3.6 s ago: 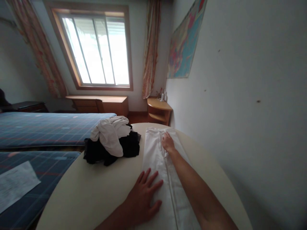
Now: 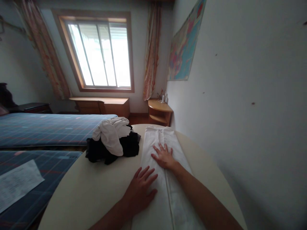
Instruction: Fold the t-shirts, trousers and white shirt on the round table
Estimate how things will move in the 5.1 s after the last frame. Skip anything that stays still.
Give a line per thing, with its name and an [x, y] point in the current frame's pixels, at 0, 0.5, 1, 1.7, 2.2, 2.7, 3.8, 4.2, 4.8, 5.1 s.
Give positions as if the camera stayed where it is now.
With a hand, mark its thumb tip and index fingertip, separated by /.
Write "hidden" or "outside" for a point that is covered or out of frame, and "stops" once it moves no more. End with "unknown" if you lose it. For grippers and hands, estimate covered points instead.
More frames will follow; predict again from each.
white collared shirt: [165, 171] [164, 172] [165, 185] [165, 193] [167, 192] [166, 193] [163, 170] [162, 174] [160, 206] [160, 206]
left hand: [153, 193]/[158, 177] [150, 194]/[155, 176] [151, 214]/[158, 193] outside outside outside [146, 206]/[153, 192] [141, 219]/[145, 219] [144, 207]/[147, 194] [143, 207]/[144, 195]
right hand: [151, 155]/[154, 147] [155, 149]/[156, 143] [155, 223]/[155, 192] outside outside outside [176, 213]/[169, 194] [175, 224]/[169, 221] [177, 208]/[178, 203] [178, 210]/[180, 205]

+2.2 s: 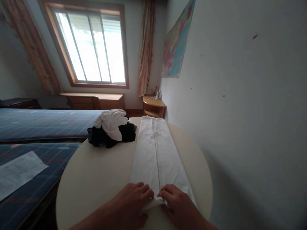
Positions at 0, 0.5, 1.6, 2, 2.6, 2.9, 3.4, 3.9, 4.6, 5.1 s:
white collared shirt: [158, 160] [158, 160] [156, 147] [155, 150] [153, 171] [153, 171] [153, 163] [153, 158] [154, 178] [154, 178]
left hand: [142, 213]/[149, 203] [124, 201]/[138, 206] [143, 171]/[148, 162] [139, 179]/[142, 179] [141, 171]/[143, 164] [141, 172]/[141, 166] [141, 150]/[142, 148] [144, 149]/[146, 142] [144, 176]/[146, 166] [140, 160]/[140, 157]
right hand: [167, 206]/[156, 202] [196, 208]/[178, 200] [165, 173]/[160, 163] [164, 179]/[160, 179] [165, 171]/[166, 169] [166, 172]/[168, 170] [166, 151]/[167, 152] [157, 150]/[157, 144] [162, 175]/[160, 167] [165, 160]/[165, 159]

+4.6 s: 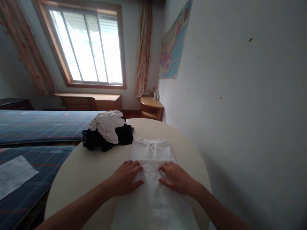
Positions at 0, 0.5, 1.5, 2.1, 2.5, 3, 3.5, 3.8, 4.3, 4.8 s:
white collared shirt: [152, 184] [152, 183] [153, 169] [153, 172] stops
left hand: [142, 182]/[143, 171] [138, 164]/[138, 161] [140, 139]/[143, 135] [143, 149]/[146, 143] [146, 151]/[148, 145] [150, 165]/[154, 153] [144, 158]/[144, 149] [138, 151]/[142, 148] [139, 154]/[141, 147] [141, 155]/[143, 147]
right hand: [160, 181]/[158, 171] [163, 163]/[163, 162] [163, 140]/[161, 138] [157, 148]/[159, 141] [153, 156]/[151, 147] [156, 153]/[154, 146] [156, 154]/[156, 145] [140, 187]/[136, 168] [147, 212]/[133, 201] [154, 169]/[150, 164]

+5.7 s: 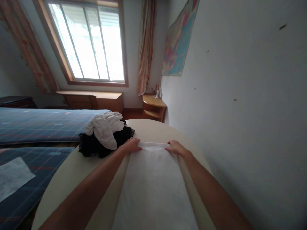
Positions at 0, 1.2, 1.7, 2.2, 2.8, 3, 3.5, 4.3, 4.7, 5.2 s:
white collared shirt: [154, 181] [154, 177] [153, 182] [152, 184] [151, 186] [151, 186] [151, 186] [152, 187] [165, 167] [184, 144]
left hand: [141, 149]/[140, 143] [133, 155]/[135, 153] [122, 194]/[132, 190] [132, 195]/[134, 193] [145, 171]/[142, 158] [146, 171]/[143, 158] [143, 170]/[143, 158] [139, 171]/[142, 161] [134, 162]/[134, 154] [140, 174]/[146, 163]
right hand: [166, 149]/[167, 145] [180, 160]/[174, 156] [186, 201]/[176, 195] [173, 206]/[176, 202] [151, 179]/[155, 162] [152, 179]/[158, 162] [145, 200]/[145, 174] [143, 225]/[136, 194] [152, 177]/[152, 164] [168, 141]/[171, 137]

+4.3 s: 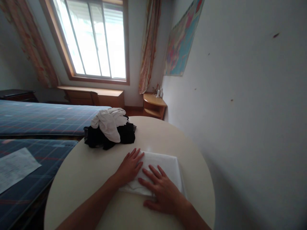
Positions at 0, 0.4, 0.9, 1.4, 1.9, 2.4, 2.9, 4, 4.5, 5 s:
white collared shirt: [153, 174] [165, 158] [183, 140] stops
white t-shirt: [109, 123] [109, 123] [109, 123] [109, 123] [109, 123] [110, 121] [139, 143] [148, 150] [148, 150] [144, 150]
left hand: [141, 162]/[144, 154] [136, 154]/[137, 147] [142, 165]/[147, 156] [142, 165]/[147, 157] [136, 149]/[138, 141] [112, 129]/[112, 122] [141, 158]/[150, 155] [139, 153]/[137, 139] [128, 141]/[130, 143] [134, 150]/[135, 145]
right hand: [145, 205]/[139, 180] [153, 167]/[153, 156] [168, 137]/[171, 134] [168, 134]/[172, 130] [161, 142]/[164, 136] [159, 147]/[160, 142] [149, 159]/[150, 143] [158, 141]/[159, 139] [168, 137]/[170, 134] [153, 154]/[153, 153]

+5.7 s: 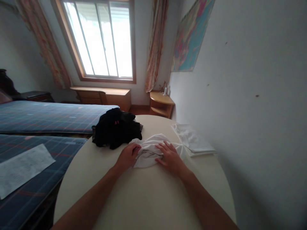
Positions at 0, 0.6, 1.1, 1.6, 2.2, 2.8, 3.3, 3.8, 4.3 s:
white t-shirt: [154, 151] [159, 154] [159, 158] [158, 161] [161, 148] [160, 155] [155, 156] [159, 171] [157, 191]
left hand: [139, 148]/[140, 149] [142, 153]/[143, 150] [147, 158]/[142, 141] [146, 165]/[152, 150] [141, 156]/[143, 148] [145, 162]/[149, 157] [134, 145]/[136, 141] [148, 161]/[142, 145] [143, 171]/[155, 172]
right hand: [158, 155]/[156, 146] [178, 143]/[175, 137] [178, 140]/[175, 138] [165, 149]/[164, 144] [177, 143]/[176, 144] [167, 149]/[167, 144] [155, 170]/[159, 174] [158, 165]/[165, 171] [159, 166]/[155, 156]

